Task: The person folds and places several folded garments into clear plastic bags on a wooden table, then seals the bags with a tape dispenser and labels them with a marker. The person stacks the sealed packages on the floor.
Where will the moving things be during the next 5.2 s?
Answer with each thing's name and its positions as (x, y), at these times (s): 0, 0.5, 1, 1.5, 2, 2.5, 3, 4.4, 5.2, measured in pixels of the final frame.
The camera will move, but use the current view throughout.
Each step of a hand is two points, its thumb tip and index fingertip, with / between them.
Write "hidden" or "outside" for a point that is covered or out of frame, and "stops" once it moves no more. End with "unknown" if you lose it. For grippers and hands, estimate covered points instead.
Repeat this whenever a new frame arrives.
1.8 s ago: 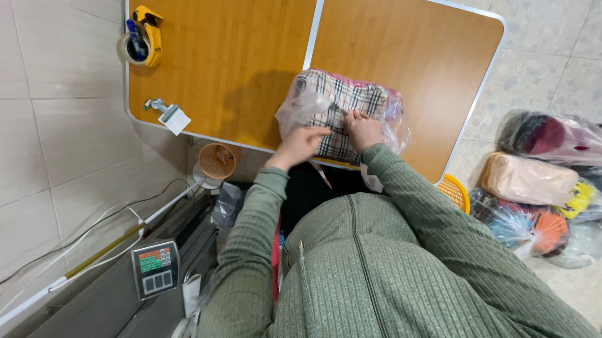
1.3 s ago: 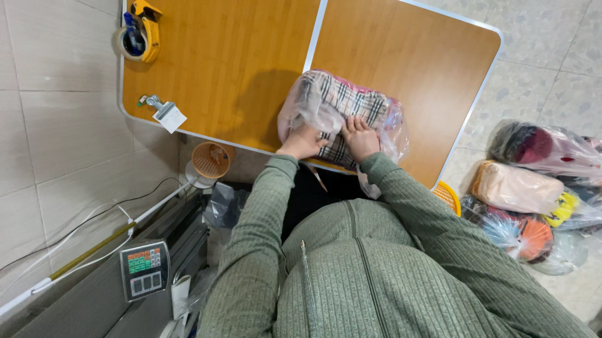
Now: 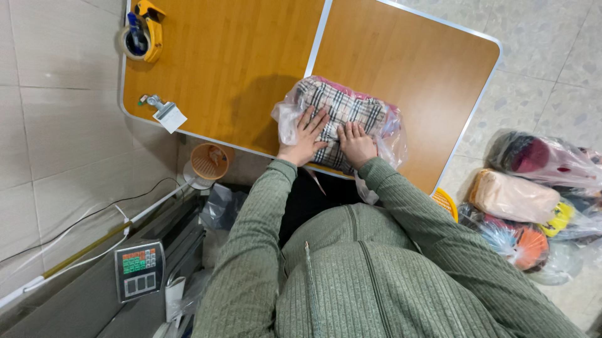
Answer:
clear plastic bag of folded plaid and pink garments: (340, 123) (339, 128) (336, 127) (332, 110) (333, 115) (333, 111) (336, 109) (342, 127) (333, 125)
yellow tape dispenser with tape roll: (141, 34) (141, 34) (141, 34) (136, 34) (131, 26) (251, 65) (264, 74) (299, 103) (337, 123)
blue marker: (134, 24) (134, 24) (134, 24) (134, 24) (120, 71) (175, 93) stops
left hand: (326, 146)/(325, 118) (282, 114)/(289, 100) (191, 79)/(190, 75) (162, 54)/(106, 36) (155, 44)/(101, 25) (264, 81)/(241, 64) (274, 96)/(264, 90) (297, 133)/(301, 125) (341, 132)/(325, 139)
right hand: (346, 142)/(342, 126) (349, 139)/(345, 127) (360, 141)/(350, 126) (360, 132)/(353, 119) (361, 132)/(353, 119) (360, 131)/(352, 119) (355, 132)/(345, 116) (344, 140)/(337, 126) (344, 139)/(346, 122)

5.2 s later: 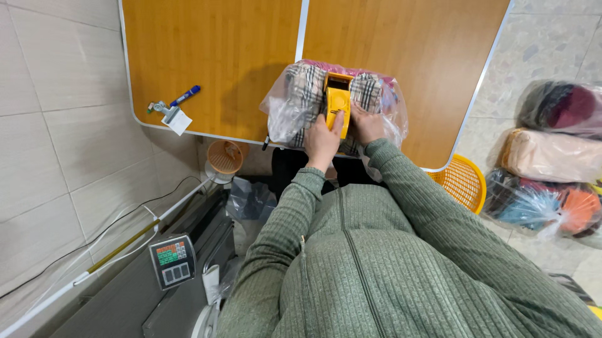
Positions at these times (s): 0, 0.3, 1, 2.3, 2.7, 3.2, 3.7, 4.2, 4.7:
yellow tape dispenser with tape roll: (338, 104) (334, 110) (326, 125) (356, 139) (359, 134) (358, 135) (356, 135) (363, 130) (368, 127)
left hand: (342, 113)/(328, 123) (339, 121)/(327, 131) (297, 130)/(314, 141) (354, 161)/(341, 142) (345, 155)/(348, 135) (338, 149)/(346, 135) (340, 147)/(345, 132) (355, 151)/(353, 133) (361, 150)/(357, 131)
right hand: (349, 120)/(349, 103) (348, 123)/(348, 108) (346, 125)/(345, 116) (390, 122)/(382, 116) (400, 122)/(391, 121) (397, 143)/(389, 134) (385, 139)/(382, 133) (395, 133)/(391, 127) (410, 128)/(404, 121)

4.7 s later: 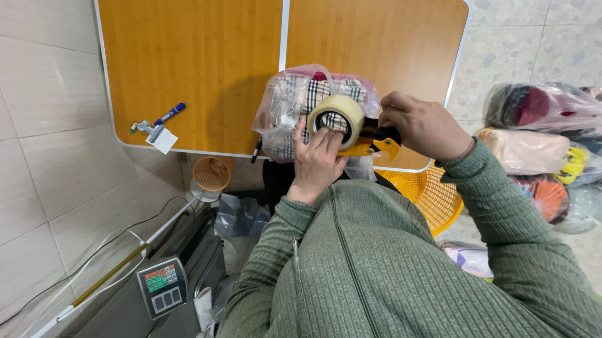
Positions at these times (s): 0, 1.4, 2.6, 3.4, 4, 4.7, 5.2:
clear plastic bag of folded plaid and pink garments: (316, 107) (316, 107) (316, 107) (336, 114) (331, 114) (330, 111) (331, 107)
yellow tape dispenser with tape roll: (352, 131) (332, 133) (350, 156) (272, 110) (233, 78) (230, 93) (299, 131)
left hand: (347, 155)/(341, 136) (323, 149)/(320, 135) (351, 180)/(325, 174) (316, 151)/(268, 129) (265, 99)/(240, 101) (280, 116)/(244, 114) (316, 158)/(297, 143)
right hand: (392, 130)/(386, 123) (380, 154)/(391, 150) (387, 107)/(379, 89) (324, 189)/(323, 174) (337, 135)/(332, 129) (335, 130)/(339, 114) (331, 125)/(335, 69)

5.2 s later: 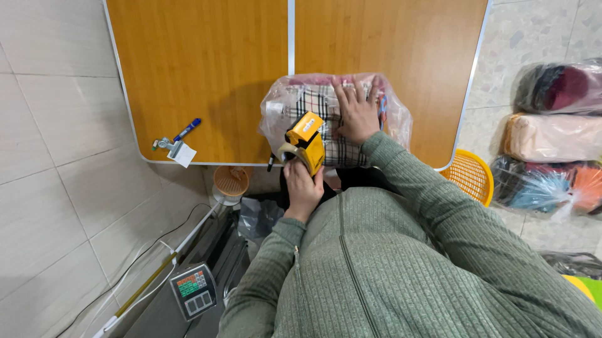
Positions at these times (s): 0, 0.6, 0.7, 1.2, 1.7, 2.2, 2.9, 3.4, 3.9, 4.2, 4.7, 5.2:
clear plastic bag of folded plaid and pink garments: (335, 118) (332, 117) (333, 117) (331, 120) (329, 123) (319, 124) (321, 121) (323, 129) (324, 128) (325, 126) (320, 124) (313, 136)
yellow tape dispenser with tape roll: (305, 143) (301, 120) (299, 124) (346, 114) (323, 125) (324, 129) (329, 140) (324, 158) (326, 155) (330, 166) (327, 179) (325, 177)
left hand: (323, 168)/(304, 155) (328, 142)/(309, 137) (324, 148)/(306, 140) (346, 142)/(340, 134) (323, 135)/(329, 136) (328, 140)/(331, 140) (332, 155)/(332, 160) (323, 173)/(331, 172) (328, 170)/(335, 171) (332, 185)/(338, 180) (330, 194)/(334, 194) (328, 194)/(329, 193)
right hand: (337, 133)/(337, 78) (338, 117)/(337, 115) (339, 125)/(338, 121) (339, 140)/(338, 128) (340, 139)/(337, 129) (337, 78)/(326, 56) (325, 84)/(324, 81) (360, 83)/(356, 77) (343, 142)/(345, 137) (343, 124)/(349, 122) (341, 119)/(346, 121) (347, 146)/(335, 136)

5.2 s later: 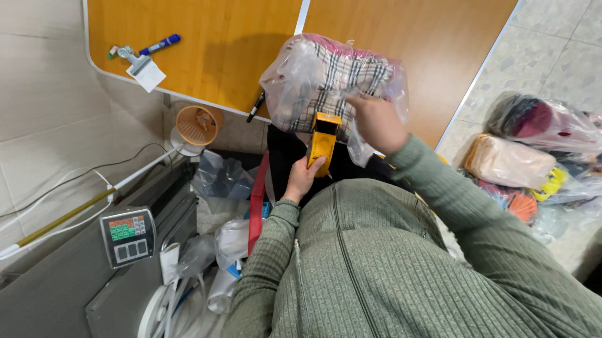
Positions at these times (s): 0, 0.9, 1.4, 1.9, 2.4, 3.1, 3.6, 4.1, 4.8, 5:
clear plastic bag of folded plaid and pink garments: (335, 86) (337, 89) (339, 89) (333, 90) (332, 86) (350, 88) (360, 78) (360, 88) (378, 17) (384, 8)
yellow tape dispenser with tape roll: (323, 143) (321, 165) (321, 163) (319, 148) (282, 136) (244, 64) (242, 56) (233, 70) stops
left hand: (322, 160)/(321, 161) (321, 176)/(315, 178) (323, 174)/(316, 182) (330, 162)/(317, 168) (302, 158)/(284, 166) (263, 77)/(253, 78) (259, 64)/(243, 58) (336, 85)/(303, 40) outside outside
right hand: (360, 113)/(349, 99) (329, 111)/(340, 45) (330, 126)/(329, 140) (327, 125)/(331, 134) (325, 119)/(329, 130) (323, 146)/(339, 115) (336, 134)/(347, 107) (415, 99)/(430, 93) (429, 26)/(456, 3) (453, 18)/outside

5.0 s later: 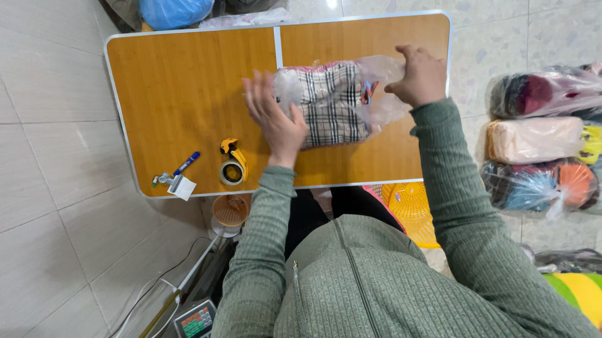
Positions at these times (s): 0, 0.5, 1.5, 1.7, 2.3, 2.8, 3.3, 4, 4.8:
clear plastic bag of folded plaid and pink garments: (327, 103) (330, 110) (318, 112) (316, 116) (316, 126) stops
black marker: (264, 192) (264, 192) (264, 192) (264, 192) (264, 192) (264, 192) (273, 196) (262, 187) (224, 164)
left hand: (288, 105)/(266, 82) (330, 123)/(324, 69) (299, 110)/(270, 102) (265, 111)/(254, 100) (307, 116)/(278, 90) (286, 202)/(279, 197) (273, 202)/(271, 200) (271, 191)/(266, 192) (232, 183)/(224, 178)
right hand: (387, 90)/(400, 47) (383, 132)/(390, 90) (383, 100)/(390, 95) (379, 90)/(382, 89) (375, 99)/(412, 49) (300, 194)/(288, 186) (297, 207)/(288, 201) (273, 205)/(269, 198) (236, 164)/(238, 161)

